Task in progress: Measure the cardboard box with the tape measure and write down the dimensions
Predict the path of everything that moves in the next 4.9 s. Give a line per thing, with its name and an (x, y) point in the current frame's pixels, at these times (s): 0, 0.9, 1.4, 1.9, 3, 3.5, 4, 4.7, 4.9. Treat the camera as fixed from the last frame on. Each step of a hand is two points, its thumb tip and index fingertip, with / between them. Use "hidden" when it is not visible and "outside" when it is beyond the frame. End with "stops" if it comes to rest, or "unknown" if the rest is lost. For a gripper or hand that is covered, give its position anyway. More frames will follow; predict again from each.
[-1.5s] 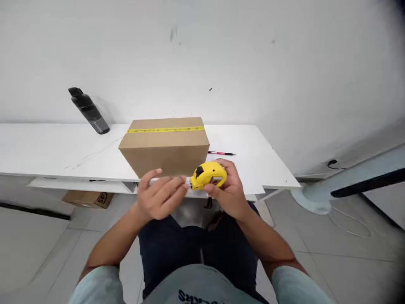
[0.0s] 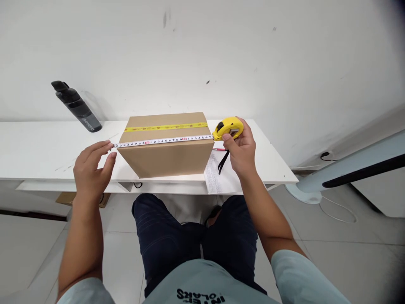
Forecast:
yellow tape measure: (228, 129) (230, 131) (226, 132) (226, 131) (236, 155) (211, 198) (201, 182) (211, 199) (207, 200)
cardboard box with yellow tape: (166, 144) (166, 144) (166, 144) (166, 144) (166, 144) (166, 144) (169, 143) (168, 156) (165, 156)
left hand: (114, 154)/(113, 144) (112, 145)/(103, 138) (119, 145)/(107, 137) (115, 144)/(115, 141) (148, 182)/(144, 181) (200, 222)/(192, 200) (139, 176)/(132, 166) (117, 166)/(110, 158) (115, 161)/(109, 154)
right hand: (223, 135)/(232, 117) (224, 137)/(233, 121) (220, 139)/(231, 122) (220, 138)/(231, 120) (230, 163)/(239, 144) (209, 204)/(214, 166) (201, 184)/(202, 162) (219, 206)/(203, 163) (214, 207)/(198, 164)

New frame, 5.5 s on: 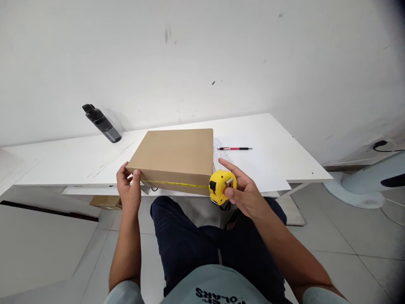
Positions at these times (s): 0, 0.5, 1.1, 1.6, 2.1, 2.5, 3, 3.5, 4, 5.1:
yellow tape measure: (222, 187) (216, 193) (219, 195) (229, 204) (229, 104) (197, 112) (197, 115) (197, 116) (197, 118) (272, 185)
left hand: (137, 170)/(127, 163) (137, 171)/(124, 164) (213, 222)/(209, 211) (221, 228)/(218, 238) unknown
right hand: (220, 190)/(215, 160) (214, 197)/(210, 163) (220, 210)/(218, 178) (226, 240)/(217, 176) (217, 109)/(224, 93) (191, 114)/(196, 103) (191, 119)/(197, 108) (190, 121)/(195, 107) (189, 125)/(195, 111) (261, 185)/(264, 164)

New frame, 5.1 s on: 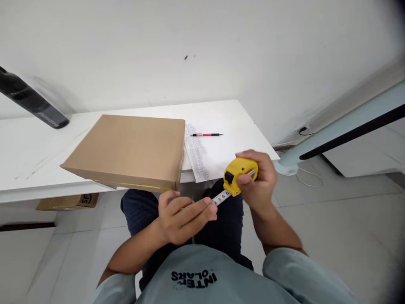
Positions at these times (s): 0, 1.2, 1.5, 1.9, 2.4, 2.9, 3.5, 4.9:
yellow tape measure: (240, 175) (179, 142) (188, 130) stops
red and black pen: (207, 134) (207, 134) (204, 128) (218, 134) (209, 139) (211, 140) (213, 139) (216, 137)
left hand: (211, 207)/(217, 208) (180, 126)/(178, 136) (191, 113)/(187, 126) (189, 116)/(184, 128) stops
right hand: (231, 176)/(234, 154) (221, 133)/(222, 121) (210, 132)/(210, 133) (210, 121)/(204, 132) (193, 139)/(204, 148) (196, 141)/(205, 148) (195, 139)/(205, 147) (200, 139)/(209, 145)

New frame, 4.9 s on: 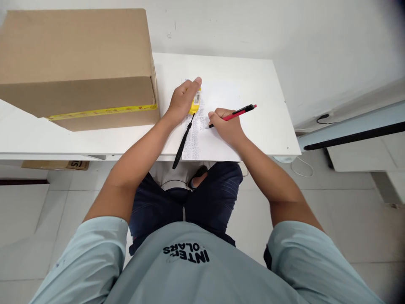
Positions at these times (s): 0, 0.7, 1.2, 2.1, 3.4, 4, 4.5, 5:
yellow tape measure: (196, 101) (196, 101) (193, 116) (180, 186) (163, 55) (167, 59) stops
red and black pen: (233, 115) (236, 116) (219, 102) (221, 108) stops
right hand: (209, 114)/(220, 125) (212, 107)/(220, 122) (226, 100)/(226, 97) (175, 210)/(166, 165) (153, 60)/(161, 39) (159, 69)/(161, 43) (157, 69)/(162, 50) (160, 69)/(165, 44)

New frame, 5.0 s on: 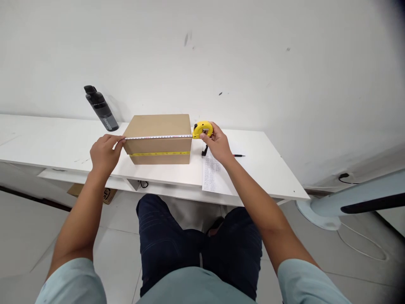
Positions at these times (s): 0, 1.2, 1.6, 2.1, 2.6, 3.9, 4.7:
yellow tape measure: (202, 130) (272, 185) (279, 189) (260, 186) (213, 176) (220, 149) (216, 203)
cardboard box with yellow tape: (159, 139) (156, 134) (166, 137) (181, 148) (175, 148) stops
left hand: (124, 140)/(125, 139) (206, 144)/(200, 127) (180, 147)/(179, 137) (161, 170)/(171, 156) (184, 184)/(188, 185) (148, 167)/(149, 157) (201, 219)/(200, 224)
right hand: (200, 134)/(202, 125) (278, 188)/(270, 184) (287, 192)/(279, 188) (265, 186)/(259, 180) (214, 183)/(219, 164) (220, 154)/(226, 138) (222, 208)/(222, 187)

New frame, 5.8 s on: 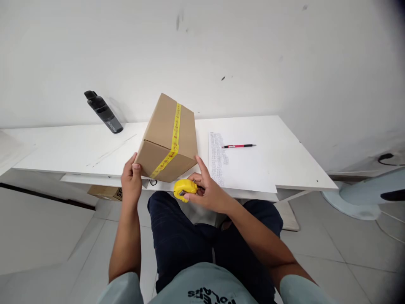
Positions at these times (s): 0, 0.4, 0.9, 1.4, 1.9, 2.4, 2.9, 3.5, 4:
yellow tape measure: (185, 189) (182, 186) (186, 194) (227, 139) (216, 141) (207, 142) (207, 143) (222, 184) (230, 198)
cardboard box with yellow tape: (168, 138) (164, 146) stops
left hand: (136, 163)/(138, 158) (150, 180)/(157, 179) (182, 213)/(173, 207) (117, 155)/(118, 149) (128, 167)/(129, 161) (139, 167)/(137, 154) (134, 164)/(136, 156) (200, 193)/(195, 178) (236, 207)/(235, 197)
right hand: (184, 198)/(194, 155) (182, 195)/(188, 149) (184, 203)/(180, 171) (224, 150)/(244, 123) (216, 148)/(224, 129) (207, 152)/(214, 130) (207, 152)/(214, 129) (221, 197)/(230, 172) (233, 206)/(234, 195)

